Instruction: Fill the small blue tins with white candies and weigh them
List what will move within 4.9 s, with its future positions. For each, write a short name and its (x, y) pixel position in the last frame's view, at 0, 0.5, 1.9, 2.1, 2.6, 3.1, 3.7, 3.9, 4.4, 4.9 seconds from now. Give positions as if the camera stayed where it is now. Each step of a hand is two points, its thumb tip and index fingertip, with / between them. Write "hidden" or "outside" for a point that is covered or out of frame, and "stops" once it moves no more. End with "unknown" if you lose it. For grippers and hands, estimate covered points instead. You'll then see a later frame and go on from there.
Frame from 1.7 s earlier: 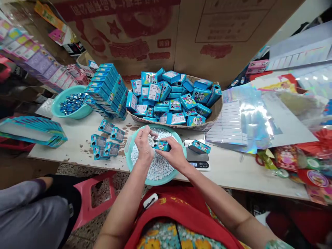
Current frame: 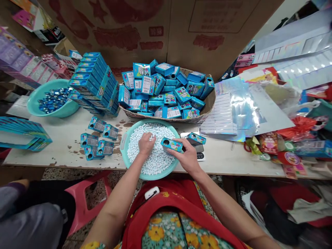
small blue candy tin: (172, 145) (159, 146) (158, 142) (157, 141) (158, 141) (209, 156) (223, 149) (209, 143) (221, 148) (222, 150)
left hand: (156, 136)/(154, 138) (145, 128)/(145, 132) (142, 119)/(144, 126) (144, 119)/(145, 127) (145, 118)/(148, 128) (161, 138)/(157, 136) (159, 138)/(158, 134) (160, 140)/(159, 137) (170, 143)/(170, 140) (202, 148)/(201, 144)
right hand: (169, 149)/(172, 141) (156, 150)/(157, 141) (153, 145)/(155, 135) (152, 145)/(154, 134) (154, 144)/(156, 134) (208, 160)/(211, 152) (212, 149)/(227, 143) (203, 144)/(208, 138) (228, 144)/(226, 140) (233, 147)/(236, 142)

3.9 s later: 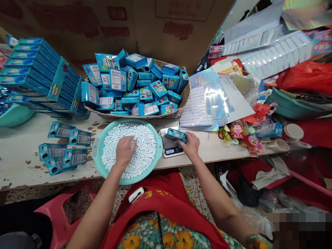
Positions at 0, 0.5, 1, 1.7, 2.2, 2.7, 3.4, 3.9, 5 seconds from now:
small blue candy tin: (185, 138) (196, 141) (198, 144) stops
small blue candy tin: (174, 134) (173, 133) (173, 133) (166, 132) (138, 141) (170, 132) (173, 133) (173, 133) (146, 137)
left hand: (135, 141)/(134, 139) (146, 144)/(146, 140) (179, 143)/(180, 139) (130, 134)/(135, 135) (123, 135)/(126, 136) (130, 134)/(131, 136) (133, 135)/(134, 135) (137, 135)/(138, 135) (128, 125)/(136, 127)
right hand: (180, 140)/(184, 133) (202, 137)/(200, 133) (206, 140)/(208, 134) (160, 139)/(164, 129) (132, 151)/(139, 144) (166, 138)/(169, 128) (192, 140)/(194, 136) (198, 147)/(199, 143) (144, 141)/(147, 133)

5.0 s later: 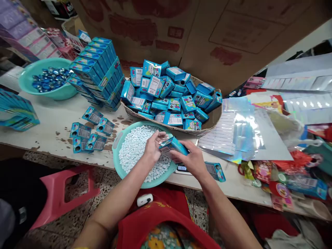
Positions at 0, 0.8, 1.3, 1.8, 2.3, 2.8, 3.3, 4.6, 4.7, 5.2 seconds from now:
small blue candy tin: (216, 172) (216, 172) (216, 172) (216, 172) (216, 172) (216, 172) (209, 155) (199, 152) stops
small blue candy tin: (173, 145) (194, 151) (197, 151) (197, 151) (197, 151) (201, 151) (117, 116) (121, 121) stops
left hand: (159, 129)/(165, 133) (157, 132)/(156, 130) (155, 134)/(153, 133) (163, 137)/(160, 136) (166, 143)/(163, 142) (208, 158)/(213, 154) (125, 120)/(117, 111) (143, 133)/(144, 139) (147, 134)/(148, 140) (156, 146)/(155, 143)
right hand: (171, 149)/(175, 142) (192, 158)/(197, 150) (200, 162)/(210, 154) (210, 199)/(212, 195) (212, 211)/(212, 208) (220, 185)/(229, 182) (208, 160)/(211, 155) (202, 163)/(211, 154) (198, 161)/(207, 151) (197, 161)/(207, 152)

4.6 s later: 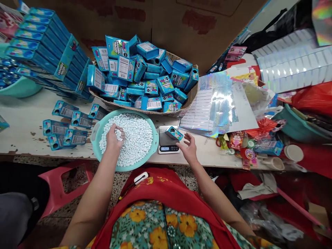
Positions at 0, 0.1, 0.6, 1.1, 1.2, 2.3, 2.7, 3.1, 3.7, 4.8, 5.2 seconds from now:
small blue candy tin: (175, 134) (174, 134) (175, 134) (174, 134) (174, 133) (134, 129) (112, 129) outside (33, 131) stops
small blue candy tin: hidden hidden hidden hidden hidden hidden hidden hidden (125, 88) (121, 136) (129, 138)
left hand: (116, 123)/(119, 128) (120, 123)/(122, 129) (134, 134)/(133, 131) (131, 132)/(132, 129) (131, 132)/(132, 129) (118, 132)/(123, 126) (102, 134)/(103, 122) (3, 136)/outside (69, 135)/(64, 128) unknown
right hand: (177, 143)/(186, 134) (173, 142)/(183, 132) (173, 142)/(183, 133) (172, 140)/(179, 132) (172, 136)/(178, 131) (131, 134)/(136, 128) (120, 131)/(123, 120) (139, 114)/(143, 109) (122, 89)/(125, 86) (117, 143)/(127, 126) (126, 144)/(128, 135)

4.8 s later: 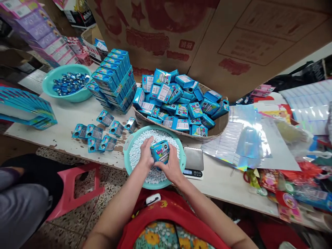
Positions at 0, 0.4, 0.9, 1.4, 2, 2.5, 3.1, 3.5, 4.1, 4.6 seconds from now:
small blue candy tin: (160, 151) (168, 155) (166, 153) (165, 150) (165, 148) (174, 152) (179, 154) (167, 154) (168, 150) (167, 148)
right hand: (156, 159)/(166, 143) (165, 161)/(167, 152) (163, 160)/(164, 150) (164, 155)/(164, 147) (164, 153)/(164, 145) (171, 156)/(174, 146) (177, 159)/(179, 151) (163, 159)/(166, 150) (164, 154)/(166, 146) (163, 152)/(165, 145)

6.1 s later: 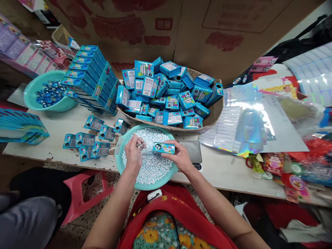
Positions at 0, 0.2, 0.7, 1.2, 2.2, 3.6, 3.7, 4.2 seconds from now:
small blue candy tin: (164, 148) (181, 149) (197, 149) stops
small blue candy tin: hidden hidden (134, 99) (163, 150) (163, 160) (152, 154) stops
left hand: (139, 137)/(142, 146) (146, 134)/(145, 135) (144, 109)/(138, 102) (163, 145)/(160, 136) (141, 141)/(143, 144) (138, 132)/(141, 140) (138, 133)/(141, 140) (136, 136)/(141, 139)
right hand: (163, 157)/(165, 146) (183, 154)/(187, 145) (196, 153)/(205, 148) (163, 158)/(169, 138) (159, 166)/(164, 158) (148, 158)/(149, 150) stops

